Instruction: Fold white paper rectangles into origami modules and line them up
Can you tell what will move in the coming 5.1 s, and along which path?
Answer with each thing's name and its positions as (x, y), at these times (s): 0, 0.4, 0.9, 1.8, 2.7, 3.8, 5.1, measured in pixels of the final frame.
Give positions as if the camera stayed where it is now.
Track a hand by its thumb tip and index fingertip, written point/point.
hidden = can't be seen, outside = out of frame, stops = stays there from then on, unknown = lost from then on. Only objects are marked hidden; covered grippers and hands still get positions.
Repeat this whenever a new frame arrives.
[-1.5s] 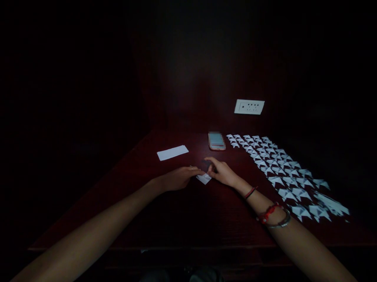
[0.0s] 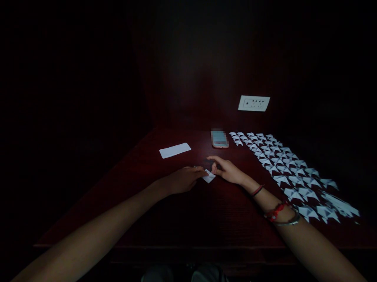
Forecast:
left hand: (195, 180)/(210, 175) (197, 180)/(211, 175) (197, 181)/(211, 177) (194, 179)/(211, 178) (195, 176)/(209, 179) (204, 190)/(212, 181) (205, 185)/(212, 175)

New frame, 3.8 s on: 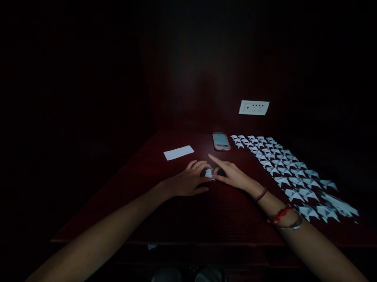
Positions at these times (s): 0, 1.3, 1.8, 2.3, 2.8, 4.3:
left hand: (208, 190)/(215, 181) (209, 185)/(215, 175) (209, 184)/(214, 177) (207, 181)/(216, 176) (204, 180)/(215, 176) (207, 186)/(214, 179)
right hand: (216, 177)/(211, 156) (218, 173)/(214, 155) (217, 172)/(213, 157) (219, 176)/(209, 161) (222, 177)/(210, 164) (216, 178)/(213, 155)

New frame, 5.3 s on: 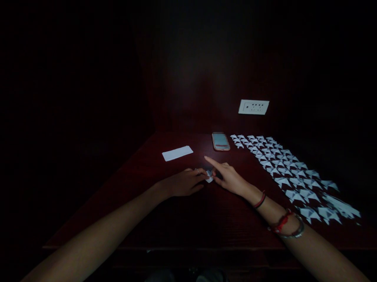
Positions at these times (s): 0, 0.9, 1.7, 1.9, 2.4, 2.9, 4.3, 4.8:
left hand: (204, 187)/(212, 179) (204, 185)/(211, 179) (203, 185)/(213, 180) (203, 184)/(213, 179) (201, 184)/(212, 178) (204, 182)/(208, 178) (206, 178)/(206, 178) (205, 172)/(206, 163)
right hand: (215, 177)/(207, 157) (216, 178)/(205, 161) (218, 181)/(207, 162) (218, 181)/(206, 163) (219, 183)/(205, 167) (218, 180)/(209, 160) (216, 181)/(210, 159) (216, 173)/(216, 150)

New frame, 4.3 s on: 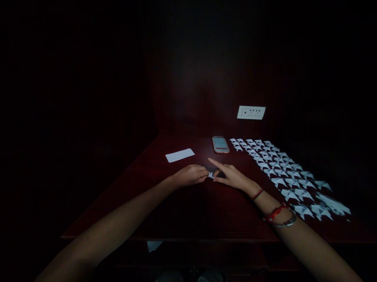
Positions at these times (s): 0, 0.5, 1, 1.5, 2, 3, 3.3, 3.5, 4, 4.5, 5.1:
left hand: (206, 177)/(207, 178) (206, 171)/(206, 164) (208, 188)/(212, 184) (205, 185)/(214, 181) (205, 186)/(214, 182) (204, 186)/(213, 183) (202, 185)/(213, 181) (200, 185)/(213, 181) (200, 183)/(214, 182) (202, 183)/(214, 182) (204, 184)/(214, 181)
right hand: (216, 180)/(210, 159) (216, 172)/(216, 151) (217, 177)/(210, 165) (216, 183)/(207, 165) (216, 179)/(207, 164) (213, 179)/(209, 163) (213, 179)/(208, 165) (214, 179)/(209, 164) (214, 182)/(210, 164) (217, 180)/(210, 166) (219, 178)/(212, 162)

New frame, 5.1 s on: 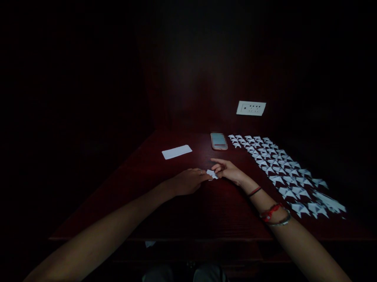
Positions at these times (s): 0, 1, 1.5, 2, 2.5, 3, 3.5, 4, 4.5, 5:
right hand: (218, 176)/(210, 160) (212, 179)/(206, 163) (219, 179)/(209, 165) (218, 180)/(209, 166) (216, 179)/(208, 167) (214, 180)/(206, 169) (213, 175)/(205, 168) (213, 173)/(205, 164) stops

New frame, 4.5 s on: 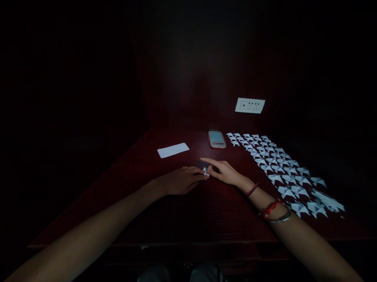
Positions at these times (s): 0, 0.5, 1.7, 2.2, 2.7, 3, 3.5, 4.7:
left hand: (199, 183)/(209, 178) (198, 182)/(209, 179) (198, 180)/(208, 177) (197, 179)/(208, 177) (194, 177)/(207, 177) (194, 177)/(209, 177) (192, 177)/(207, 176) (197, 179)/(209, 176)
right hand: (210, 172)/(202, 159) (209, 172)/(202, 161) (213, 176)/(203, 166) (213, 176)/(203, 167) (214, 175)/(203, 164) (213, 176)/(202, 163) (214, 176)/(202, 163) (211, 169)/(204, 154)

